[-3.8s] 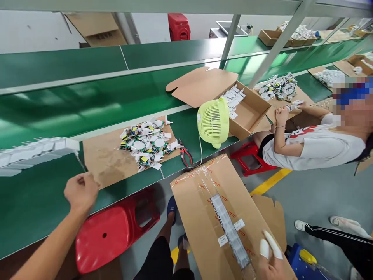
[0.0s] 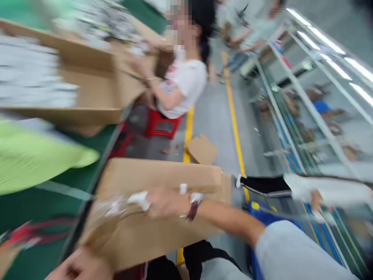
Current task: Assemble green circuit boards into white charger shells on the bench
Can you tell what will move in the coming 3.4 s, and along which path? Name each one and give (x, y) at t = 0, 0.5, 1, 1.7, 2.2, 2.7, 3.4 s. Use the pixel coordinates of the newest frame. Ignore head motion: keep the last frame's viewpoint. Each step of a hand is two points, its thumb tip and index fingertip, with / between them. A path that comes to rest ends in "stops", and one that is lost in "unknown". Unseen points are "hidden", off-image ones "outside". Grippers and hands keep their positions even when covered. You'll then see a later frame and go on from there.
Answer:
large taped cardboard carton: (160, 212) (169, 207) (176, 203) (177, 201) (169, 191) (163, 204) (167, 205)
thin metal cutting tool: hidden hidden hidden hidden hidden (219, 192) (232, 199)

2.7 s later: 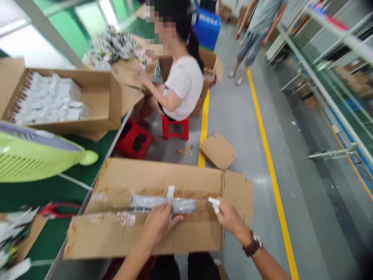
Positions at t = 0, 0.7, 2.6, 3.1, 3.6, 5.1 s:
thin metal cutting tool: (209, 203) (230, 214) hidden hidden (206, 214) (228, 218)
left hand: (180, 216)/(174, 217) (176, 226)/(171, 221) unknown
right hand: (218, 212)/(208, 206) (239, 214)/(235, 220) unknown

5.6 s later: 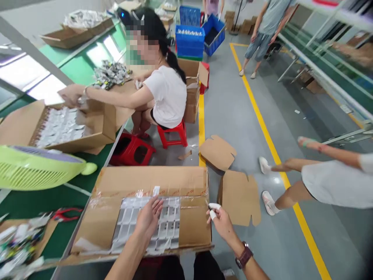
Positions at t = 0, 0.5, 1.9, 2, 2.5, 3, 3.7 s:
large taped cardboard carton: (145, 216) hidden (143, 225) (143, 222) (139, 221) (143, 216) (141, 216)
thin metal cutting tool: (208, 206) (199, 207) (187, 203) (189, 201) (213, 194) (209, 195) (202, 218)
right hand: (209, 211)/(208, 207) (201, 210)/(200, 207) (189, 207)/(187, 203) (192, 207)/(190, 202) (218, 199)/(217, 195) (211, 199)/(209, 196) (207, 218)/(205, 217)

